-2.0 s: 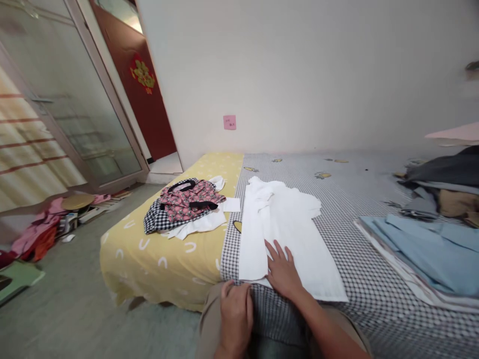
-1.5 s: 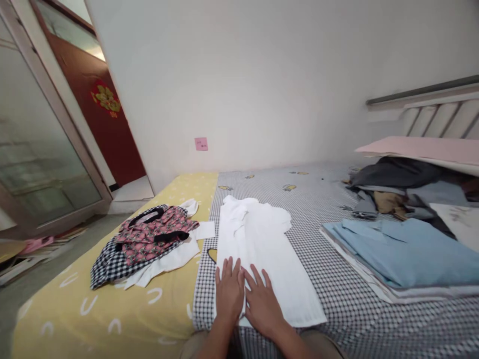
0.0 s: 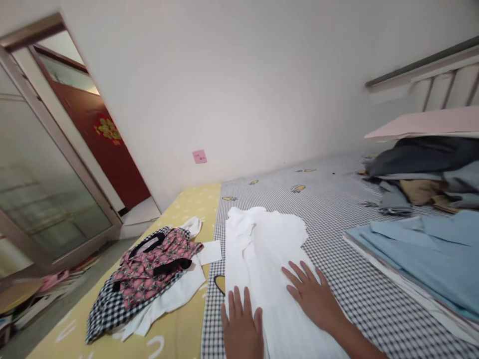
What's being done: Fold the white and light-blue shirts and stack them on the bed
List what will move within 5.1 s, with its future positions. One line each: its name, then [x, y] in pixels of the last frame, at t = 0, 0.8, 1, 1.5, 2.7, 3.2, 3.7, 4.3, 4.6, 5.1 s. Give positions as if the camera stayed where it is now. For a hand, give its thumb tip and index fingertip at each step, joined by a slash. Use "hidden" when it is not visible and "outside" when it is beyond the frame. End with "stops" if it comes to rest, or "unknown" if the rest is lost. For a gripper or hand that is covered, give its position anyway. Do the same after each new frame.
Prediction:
white shirt with ties: [269, 274] [268, 258] [269, 268] [270, 277] [262, 258] [251, 267] [260, 277] stops
left hand: [253, 306]/[247, 288] [251, 254]/[248, 241] [256, 284]/[256, 267] [254, 303]/[253, 281] unknown
right hand: [288, 283]/[281, 267] [290, 283]/[282, 267] [290, 281]/[283, 265] [323, 347]/[304, 314] [279, 216]/[276, 215] [255, 242]/[251, 232] unknown

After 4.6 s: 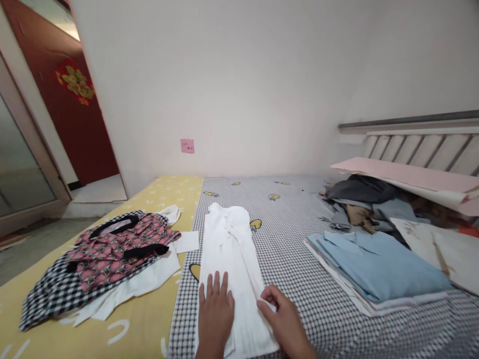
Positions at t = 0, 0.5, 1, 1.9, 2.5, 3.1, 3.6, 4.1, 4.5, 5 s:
white shirt with ties: [232, 267] [234, 269] [233, 267] [234, 276] [234, 272] [237, 290] [244, 312] outside [247, 317] [244, 319]
left hand: [224, 292]/[227, 273] [229, 291]/[228, 273] [230, 292]/[228, 273] [182, 330]/[188, 299] [201, 328]/[219, 308] [212, 343]/[215, 331] outside outside [222, 322]/[228, 324] outside/[227, 349]
right hand: [260, 301]/[263, 305] [249, 273]/[246, 274] [244, 316]/[232, 294] [297, 341]/[273, 305] [266, 318]/[252, 293] [267, 335]/[260, 326] outside outside [274, 338]/[263, 331] [274, 336]/[269, 328]

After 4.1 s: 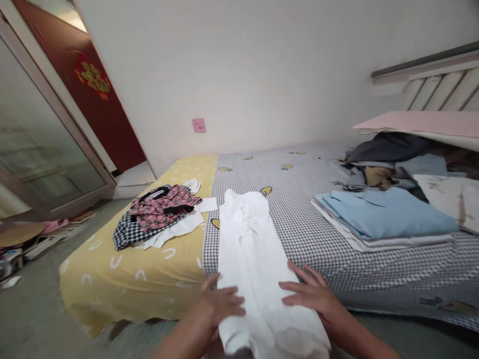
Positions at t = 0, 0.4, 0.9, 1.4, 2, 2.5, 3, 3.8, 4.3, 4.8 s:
white shirt with ties: [256, 267] [251, 244] [250, 247] [251, 258] [245, 240] [249, 240] [250, 243] [251, 246] [247, 249] [245, 249]
left hand: [237, 321]/[247, 315] [233, 245]/[239, 250] [237, 267]/[240, 265] unknown
right hand: [293, 311]/[283, 304] [272, 257]/[265, 256] [274, 258]/[271, 256] [290, 272]/[287, 255] [248, 238]/[244, 227] [263, 213]/[260, 210] [272, 215]/[265, 217] [252, 210]/[249, 204] [245, 229]/[246, 230] [253, 235]/[252, 239]

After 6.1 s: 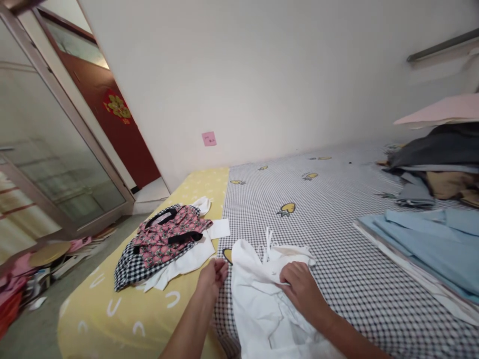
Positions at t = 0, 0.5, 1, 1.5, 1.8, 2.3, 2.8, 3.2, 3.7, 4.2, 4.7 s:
white shirt with ties: [277, 311] [277, 314] [275, 285] [280, 283] [280, 284] [280, 289] [281, 287] [279, 292] [278, 290] [278, 296] [287, 337]
left hand: [217, 256]/[221, 259] [252, 278]/[250, 273] [230, 246]/[229, 234] [276, 252]/[275, 261] [275, 253]/[271, 245] [276, 265]/[283, 272] [273, 273]/[281, 283] [273, 259]/[269, 250] [247, 248]/[254, 233] [258, 265]/[259, 251] [223, 331]/[229, 304]
right hand: [279, 278]/[285, 287] [287, 278]/[287, 284] [310, 227]/[305, 225] [301, 242]/[295, 244] [306, 251]/[298, 252] [274, 237]/[278, 235] [283, 234]/[283, 232] [294, 252]/[281, 236] [287, 232]/[278, 221] [279, 258]/[274, 245] [325, 291]/[320, 261]

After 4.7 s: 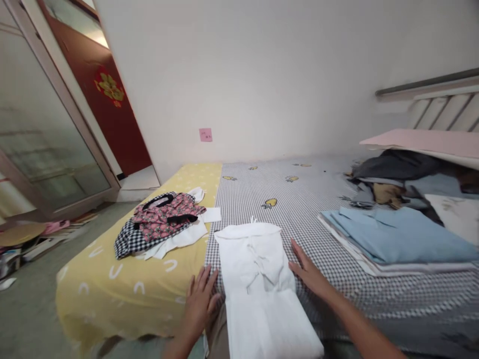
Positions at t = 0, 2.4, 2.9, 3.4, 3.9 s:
white shirt with ties: [260, 291] [264, 282] [258, 263] [256, 263] [253, 262]
left hand: [212, 290]/[218, 271] [250, 300]/[251, 305] [235, 236]/[232, 236] [228, 233]/[226, 234] [229, 237]/[228, 240]

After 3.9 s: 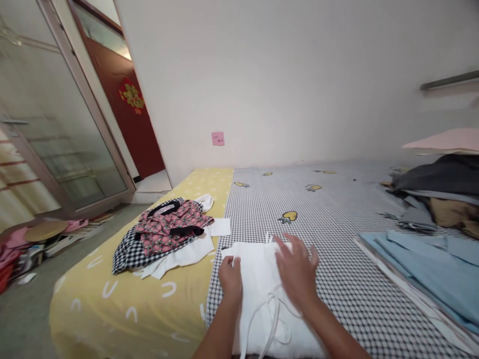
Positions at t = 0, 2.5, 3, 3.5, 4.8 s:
white shirt with ties: [268, 297] [287, 290] [286, 286] [285, 300] [281, 295]
left hand: [238, 258]/[237, 262] [242, 335]/[252, 334] [252, 301]/[251, 306] [222, 297]/[221, 291] [256, 268]/[251, 249]
right hand: [278, 253]/[273, 236] [295, 312]/[289, 300] [333, 314]/[333, 291] [343, 289]/[334, 272] [283, 285]/[276, 267]

